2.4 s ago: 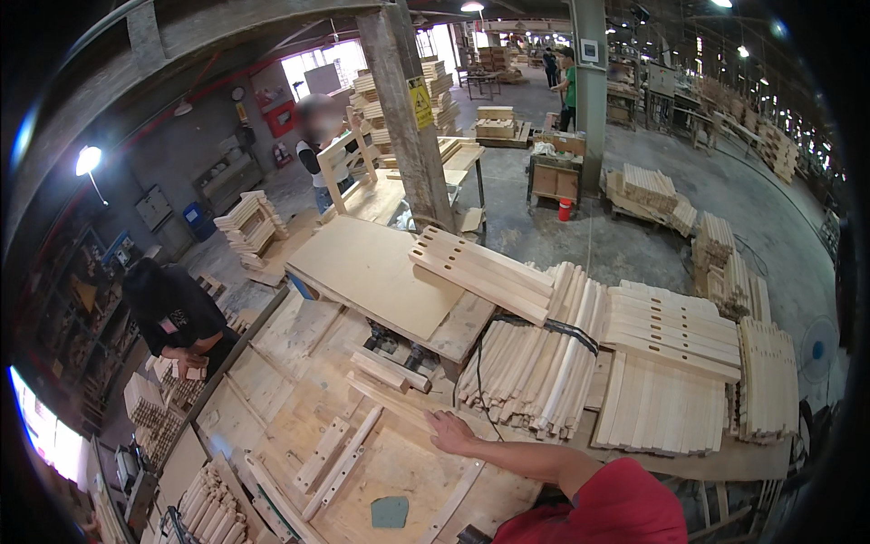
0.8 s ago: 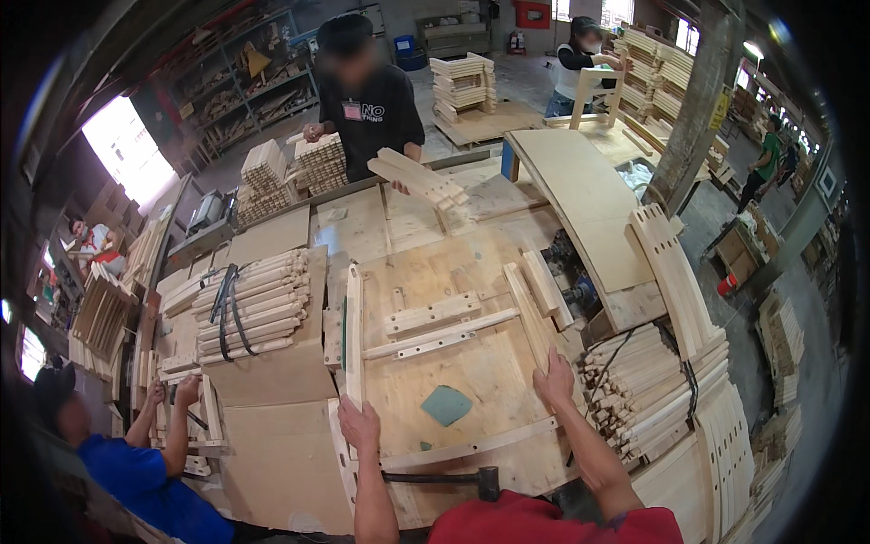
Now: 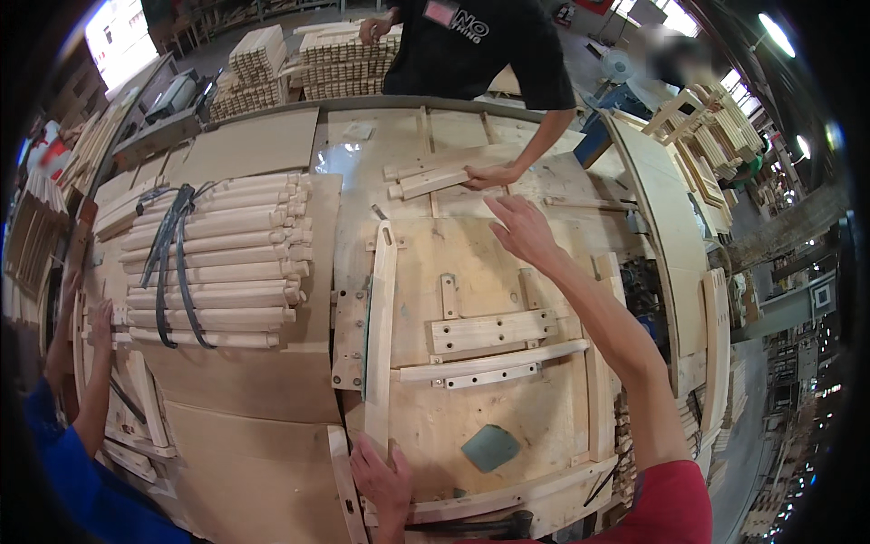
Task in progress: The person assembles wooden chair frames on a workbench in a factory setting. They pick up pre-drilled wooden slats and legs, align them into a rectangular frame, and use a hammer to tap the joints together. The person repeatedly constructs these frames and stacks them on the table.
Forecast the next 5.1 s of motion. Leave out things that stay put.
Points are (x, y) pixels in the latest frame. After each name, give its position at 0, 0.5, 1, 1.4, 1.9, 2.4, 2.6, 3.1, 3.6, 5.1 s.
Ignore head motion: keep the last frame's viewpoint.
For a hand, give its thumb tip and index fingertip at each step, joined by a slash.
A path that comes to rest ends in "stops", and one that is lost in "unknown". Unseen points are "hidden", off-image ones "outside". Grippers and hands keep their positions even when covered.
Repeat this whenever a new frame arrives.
short curved wooden chair leg: (600, 381) (600, 381) (600, 381) (600, 381) (600, 381) (600, 381) (600, 381) (600, 381) (600, 381) (598, 359)
long curved slotted chair leg: (381, 347) (381, 332) (385, 334) (387, 330) (380, 349) (380, 345) (379, 346) (379, 346) (379, 345) (393, 359)
flat wooden cross rail: (446, 178) (462, 181) (468, 188) (480, 197) (521, 253) (502, 283) (498, 285) (493, 287) (490, 287) (497, 293)
left hand: (395, 452)/(359, 436) (402, 454)/(368, 441) (409, 444)/(376, 435) (406, 446)/(374, 435) (397, 447)/(363, 431) (393, 446)/(359, 429) (392, 446)/(358, 430) (394, 447)/(359, 430) (391, 446)/(357, 429) (521, 294)/(508, 283)
right hand: (492, 224)/(485, 194) (463, 186)/(454, 170) (493, 200)/(477, 181) (488, 214)/(484, 185) (537, 261)/(522, 237) (512, 291)/(493, 271) (502, 297)/(487, 273) (496, 302)/(482, 273) (496, 307)/(477, 274) (580, 405)/(603, 385)

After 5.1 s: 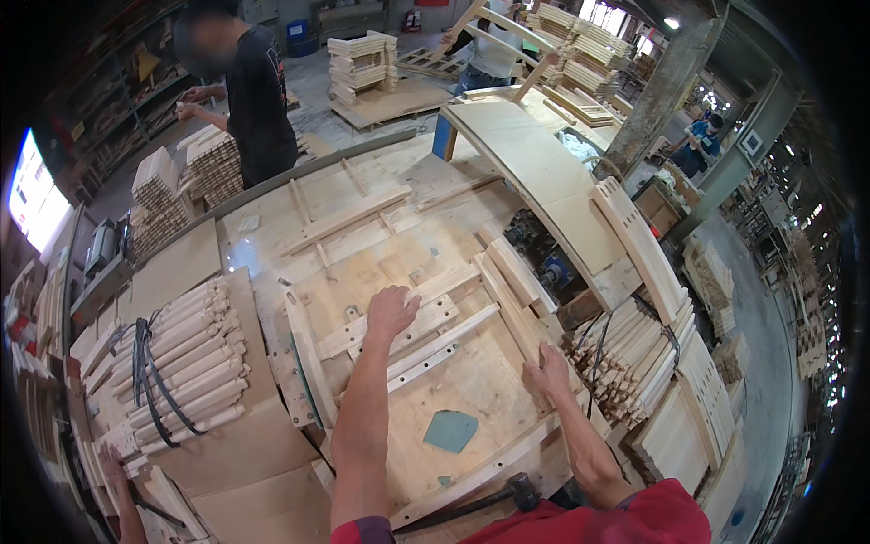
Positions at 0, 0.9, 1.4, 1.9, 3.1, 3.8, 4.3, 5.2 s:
short curved wooden chair leg: (517, 317) (513, 322) (514, 323) (512, 323) (506, 333) (509, 327) stops
round wooden dowel rung: (435, 344) (435, 344) (412, 357) stops
flat wooden cross rail: (401, 305) (392, 313) stops
left hand: (418, 296)/(407, 292) (418, 299)/(404, 295) (483, 322)/(476, 315) (483, 325)/(478, 319) (411, 299)/(394, 295) (413, 294)/(399, 296) (414, 296)/(400, 299) (376, 310)/(367, 313)

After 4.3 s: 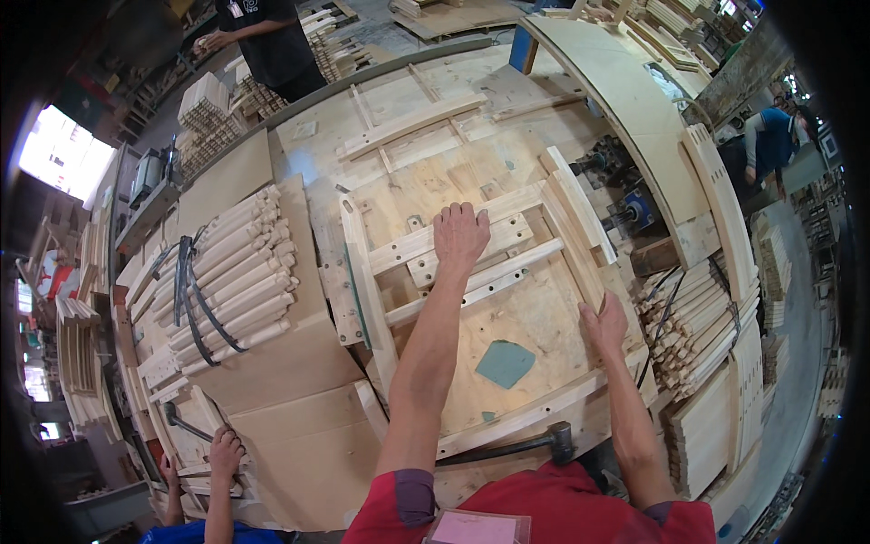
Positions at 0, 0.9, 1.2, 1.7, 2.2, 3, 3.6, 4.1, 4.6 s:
green sandpaper piece: (506, 364) (506, 364) (506, 364) (506, 364) (506, 364) (510, 360) (338, 249) stops
left hand: (484, 212)/(468, 213) (441, 223)/(430, 225) (440, 224)/(428, 227) (438, 225)/(426, 228) (437, 226)/(425, 226) (513, 384)/(503, 351) (345, 264)/(337, 270) (342, 255)/(331, 258) (343, 259)/(330, 261)
right hand: (584, 305)/(601, 289) (584, 304)/(602, 285) (583, 305)/(600, 286) (582, 307)/(598, 288) (581, 305)/(596, 285) (458, 254)/(468, 214) (402, 246)/(417, 228) (406, 239)/(419, 225) (400, 244)/(417, 225)

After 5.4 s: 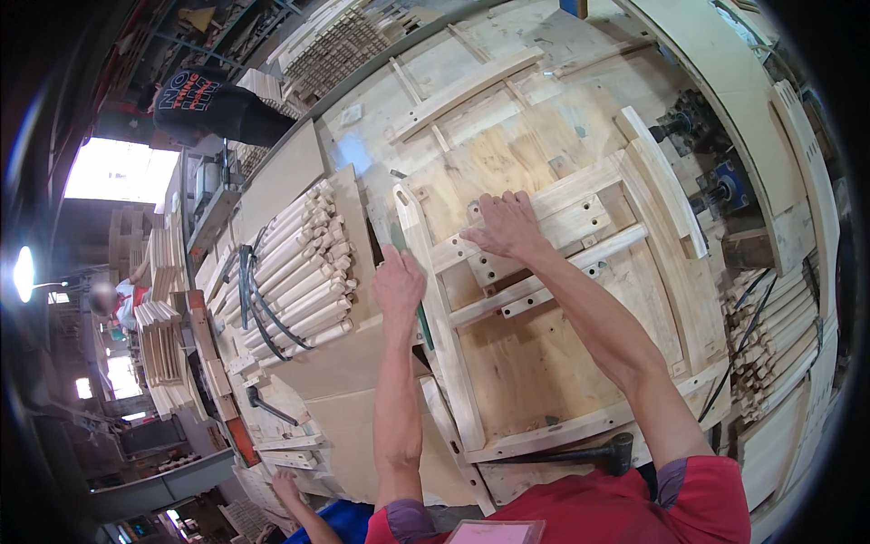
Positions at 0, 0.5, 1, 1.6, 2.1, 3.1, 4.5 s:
short curved wooden chair leg: (667, 248) (667, 248) (653, 236) (736, 104) (686, 42) (714, 42) (714, 42)
long curved slotted chair leg: (438, 318) (438, 318) (439, 308) outside outside outside outside
round wooden dowel rung: (549, 275) (549, 275) (548, 258) outside outside outside outside
flat wooden cross rail: (525, 215) (534, 204) (535, 200) outside outside outside outside
green sandpaper piece: (398, 242) (397, 235) (620, 373) stops
bunch of long slotted chair legs: hidden hidden hidden hidden hidden (808, 441) (786, 465)
left hand: (407, 251)/(395, 255) (406, 254)/(399, 258) (484, 393)/(437, 388) (404, 220)/(325, 191) (476, 422)/(439, 407) (669, 443)/(680, 418) (742, 492)/(748, 471)
right hand: (465, 234)/(486, 210) (482, 227)/(489, 198) (660, 293)/(676, 260) (728, 113)/(729, 118) (688, 25)/(696, 42) (712, 466)/(719, 455) (742, 506)/(744, 496)

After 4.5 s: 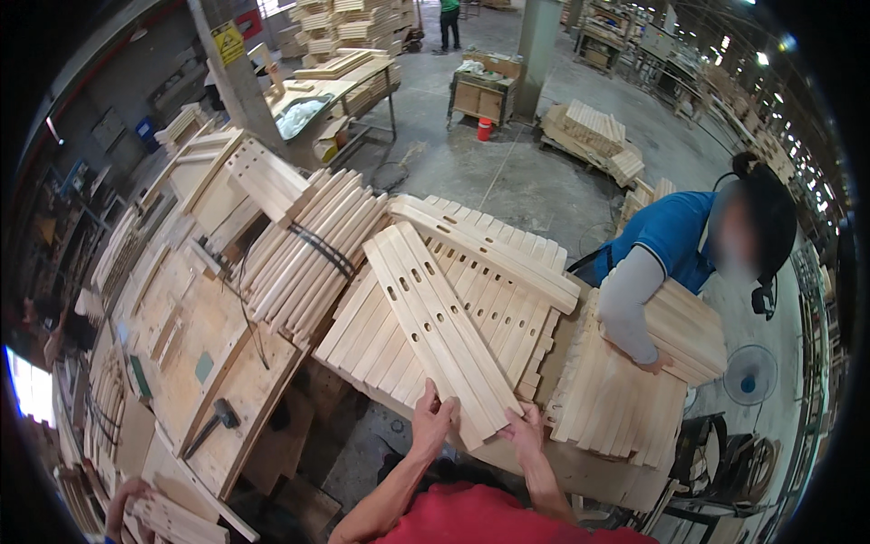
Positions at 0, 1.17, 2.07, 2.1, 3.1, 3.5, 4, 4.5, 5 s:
bunch of long slotted chair legs: (438, 326) (335, 443) (199, 513) (199, 514) (203, 505) stops
long curved slotted chair leg: (483, 256) hidden hidden hidden (486, 255) (475, 231) (364, 255) (169, 406) (173, 498)
long curved slotted chair leg: (491, 246) hidden hidden hidden (495, 243) (490, 220) (374, 233) (200, 316) (173, 347)
left hand: (450, 398)/(433, 378) (365, 500)/(349, 471) (228, 543)/(219, 531) (228, 543)/(218, 531) (240, 470)/(220, 463) (276, 438)/(260, 425) (397, 389)/(354, 348) (228, 477)/(203, 461) (207, 527)/(208, 527)
right hand: (506, 408)/(512, 399) (398, 528)/(399, 499) outside/(253, 542) outside/(256, 539) (471, 301)/(511, 263) (491, 282)/(511, 247) (378, 315)/(402, 285) (214, 386)/(223, 359) (186, 400)/(193, 378)

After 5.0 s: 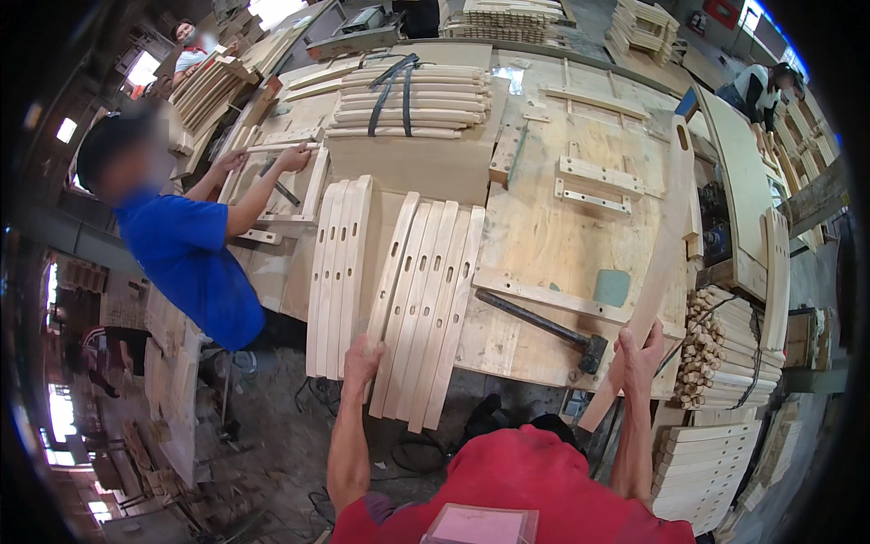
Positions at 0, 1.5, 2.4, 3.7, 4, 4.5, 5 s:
long curved slotted chair leg: (389, 279) hidden (415, 244) stops
long curved slotted chair leg: (659, 272) (517, 168) (519, 165) (512, 162) (517, 167) (524, 169) (524, 169)
short curved wooden chair leg: hidden (773, 286) (669, 227) (676, 245) stops
round wooden dowel rung: hidden hidden hidden hidden (732, 344) (634, 297) (594, 202)
left hand: (382, 341)/(375, 334) (516, 221)/(503, 191) (514, 225)/(505, 196) (513, 241)/(503, 215) (516, 251)/(508, 229) (610, 271)/(610, 257) (553, 194)/(552, 195)
right hand: (620, 329)/(636, 317) (764, 293)/(778, 293) (663, 254)/(674, 256) (689, 301)/(693, 294) (706, 336)/(706, 332) (572, 258)/(576, 247) (593, 214)/(590, 196)

